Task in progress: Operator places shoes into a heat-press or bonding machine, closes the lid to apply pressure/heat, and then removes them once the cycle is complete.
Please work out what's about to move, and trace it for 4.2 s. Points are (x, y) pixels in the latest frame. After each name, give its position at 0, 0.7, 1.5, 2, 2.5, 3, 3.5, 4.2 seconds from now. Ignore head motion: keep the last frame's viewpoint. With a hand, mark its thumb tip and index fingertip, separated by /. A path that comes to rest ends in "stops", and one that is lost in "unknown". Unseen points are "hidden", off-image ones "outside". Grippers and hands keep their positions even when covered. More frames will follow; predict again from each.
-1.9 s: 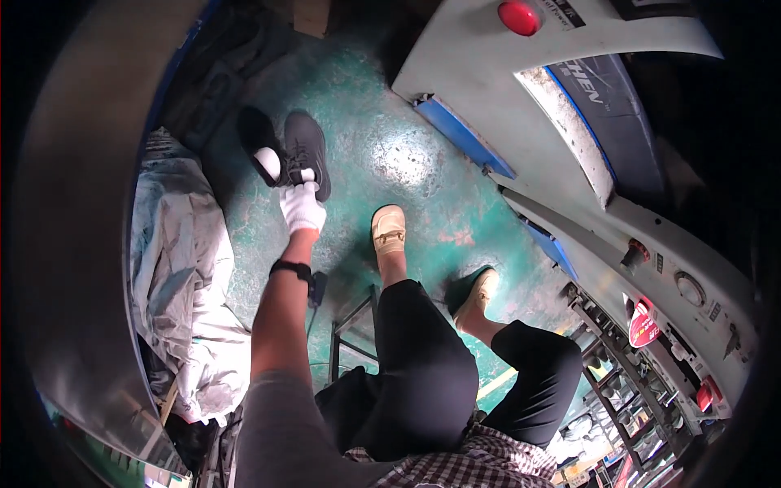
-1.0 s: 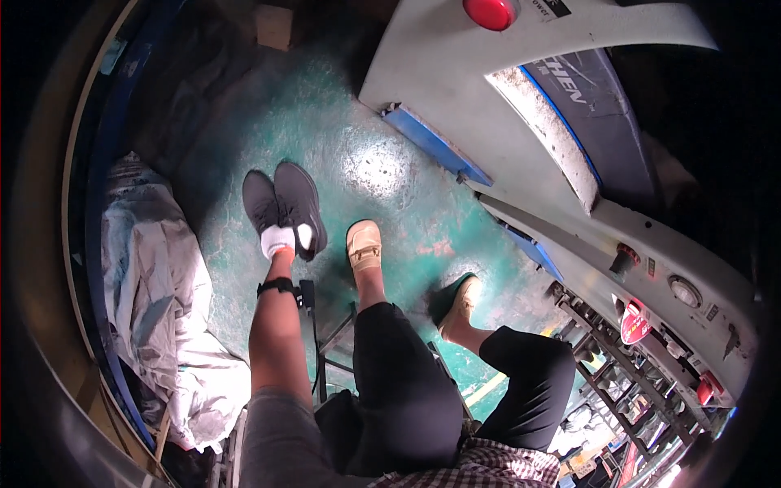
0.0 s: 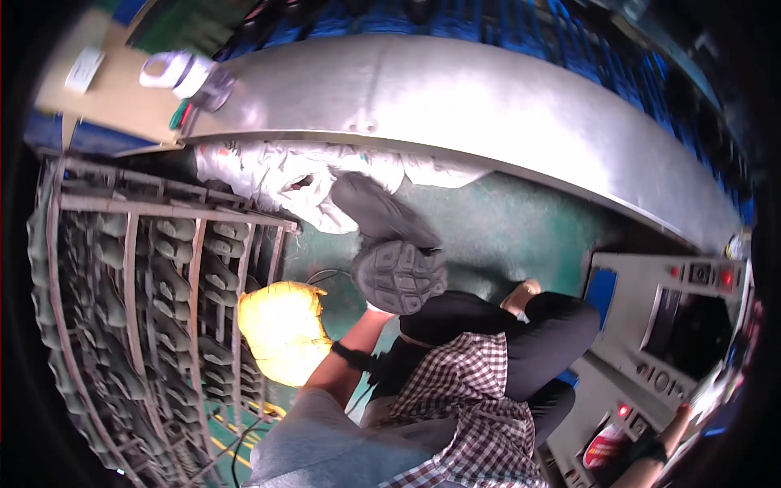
pair of black sneakers: (390, 244) (365, 194) (268, 180) (275, 175) (282, 169) (289, 164) (289, 164) hidden
left hand: (384, 257)/(398, 248) (371, 210)/(366, 216) (282, 190)/(280, 200) (308, 183)/(301, 185) (324, 214)/(311, 213) (433, 239)/(423, 214) (457, 331)/(464, 300) (465, 279)/(474, 262)
right hand: (721, 362)/(729, 365) (502, 110)/(503, 86) (424, 121)/(421, 91) (418, 128)/(422, 100) (401, 138)/(408, 104) (411, 130)/(408, 102) (587, 352)/(596, 341) (452, 352)/(447, 341)

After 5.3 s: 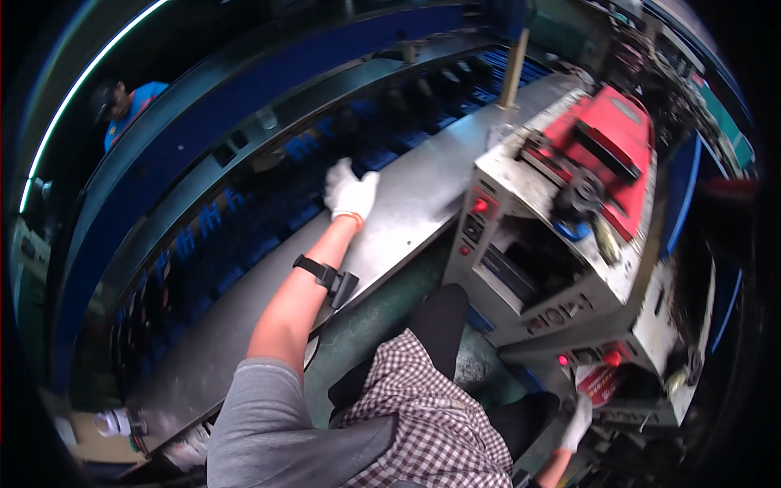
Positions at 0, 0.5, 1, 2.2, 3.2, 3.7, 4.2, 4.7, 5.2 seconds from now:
red press lid with black handle: (600, 146) (600, 146) (600, 146) (600, 146) (600, 146) (600, 146) (623, 146) (621, 144) (613, 140)
red press lid with blue surround: (722, 190) (722, 190) (722, 190) hidden (710, 274) (709, 268) stops
black shoe on green last: hidden hidden (323, 205) (700, 264) hidden hidden hidden hidden hidden
left hand: (372, 176)/(341, 161) (267, 168)/(264, 164) (296, 208)/(315, 195) unknown
right hand: (581, 398)/(575, 392) (567, 381)/(564, 376) (517, 321)/(511, 294) (688, 274)/(703, 262) (686, 393)/(700, 380) (702, 344)/(701, 345) (700, 347)/(694, 351) (697, 354)/(690, 360) (685, 355)/(674, 368)

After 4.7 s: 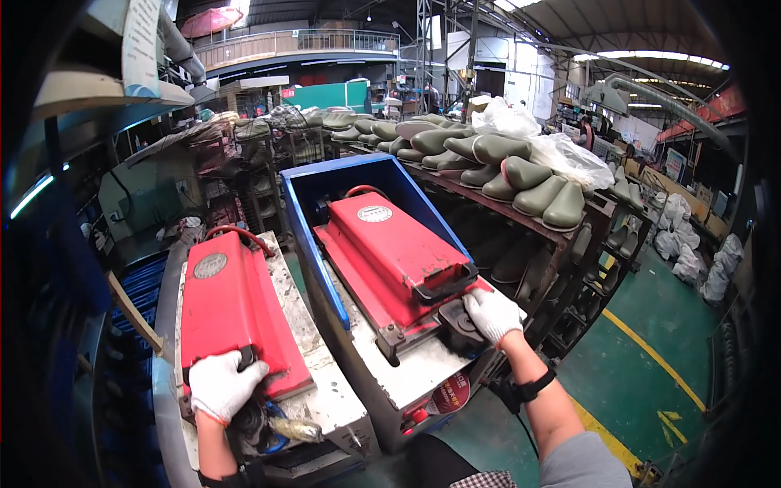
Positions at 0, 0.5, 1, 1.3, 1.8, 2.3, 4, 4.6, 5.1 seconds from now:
red press lid with black handle: (229, 311) (232, 281) (236, 289) (235, 292) (228, 293) (221, 298) hidden hidden hidden
press latch with taped lever: (275, 426) (275, 426) (275, 426) (275, 426) (275, 426) (265, 435) (244, 450) stops
press latch with taped lever: (466, 321) (456, 338) (457, 341) (459, 342) (475, 319) stops
left hand: (264, 368)/(249, 371) (264, 384)/(248, 390) (262, 389)/(240, 399) (265, 388)/(242, 400) (268, 389)/(246, 395) (271, 382)/(256, 388) outside unknown
right hand: (467, 299)/(471, 302) (461, 316)/(468, 327) (460, 318)/(466, 330) (462, 319)/(468, 327) (396, 383)/(392, 375) (274, 464)/(296, 479) (242, 411)/(235, 386) (250, 407)/(245, 398) (265, 405)/(269, 400)

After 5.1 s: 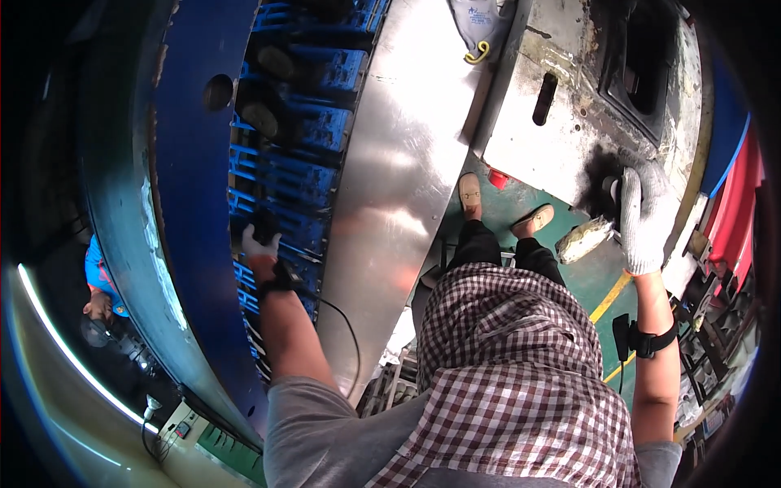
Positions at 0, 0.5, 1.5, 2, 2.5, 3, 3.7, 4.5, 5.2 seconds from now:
red press lid with black handle: hidden hidden hidden hidden (710, 71) (649, 39) (678, 58) stops
press latch with taped lever: (596, 229) (596, 229) (596, 229) (596, 229) (596, 229) (616, 225) (655, 241) stops
press latch with taped lever: (705, 308) (705, 308) (705, 308) (705, 308) (705, 308) (705, 308) (705, 299) (688, 290) (698, 312)
black shoe on green last: (254, 227) (285, 201) (725, 165) (714, 76) (751, 179) hidden hidden hidden hidden
left hand: (251, 226)/(257, 219) (296, 207)/(284, 208) (591, 173)/(532, 58) unknown
right hand: (630, 174)/(629, 166) (623, 172)/(628, 166) (622, 195)/(645, 101) (622, 48)/(656, 36) (653, 214)/(649, 218) (592, 228)/(566, 211) (702, 302)/(706, 298) (698, 293)/(689, 292) (713, 275)/(716, 265)

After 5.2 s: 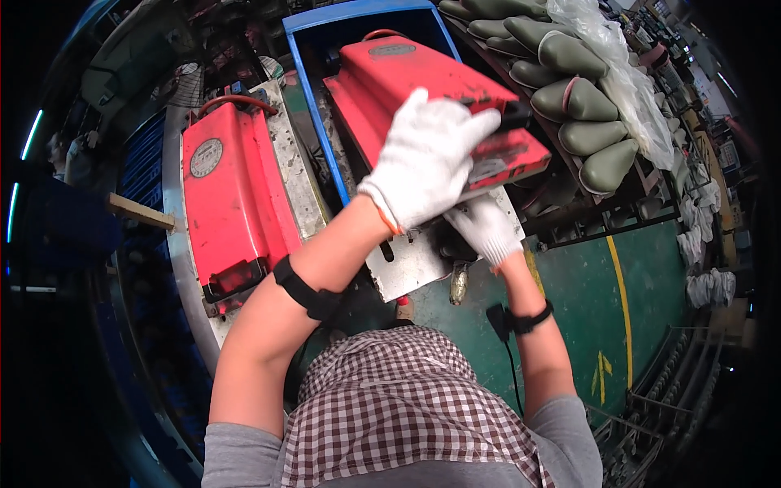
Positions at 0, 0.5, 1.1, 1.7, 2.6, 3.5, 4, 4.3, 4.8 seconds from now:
red press lid with blue surround: (433, 98) (472, 22) (443, 21) stops
black shoe on green last: hidden (418, 154) (173, 372) (175, 392) (173, 385) stops
left hand: (464, 158)/(490, 119) (350, 116)/(327, 59) (204, 383)/(210, 342) (182, 390)/(178, 395) (260, 392)/(227, 389) (250, 390)/(226, 388) (249, 386)/(237, 389) (227, 434)/(238, 445) (218, 441)/(226, 435)
right hand: (450, 216)/(456, 202) (438, 143)/(421, 152) (278, 336)/(246, 313) (317, 296)/(300, 280) (319, 284)/(312, 270) (300, 291)/(297, 279) (312, 288)/(308, 274) (330, 272)/(326, 263) (344, 265)/(342, 252)

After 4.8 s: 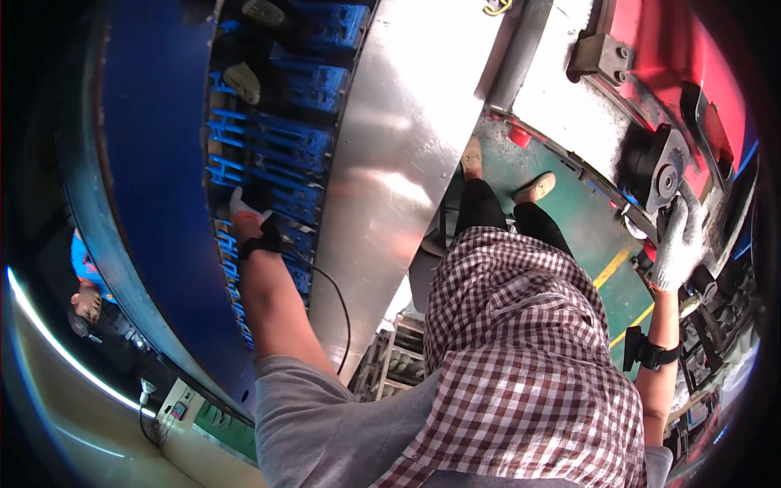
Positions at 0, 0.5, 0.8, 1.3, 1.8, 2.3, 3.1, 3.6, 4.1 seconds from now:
press latch with taped lever: (697, 295) (697, 295) (697, 295) (697, 295) (697, 295) (697, 295) (691, 280) (711, 315) (711, 315)
black shoe on green last: (248, 198) (273, 189) (377, 135) hidden hidden hidden hidden hidden hidden
left hand: (235, 183)/(251, 177) (275, 211)/(280, 198) (363, 218)/(368, 171) unknown
right hand: (681, 201)/(682, 182) (671, 192)/(670, 172) (650, 209)/(660, 173) (737, 276)/(750, 240) (726, 192)/(744, 182) (712, 275)/(716, 271) (686, 300)/(686, 291) (702, 299)/(701, 247) (697, 284)/(671, 278)

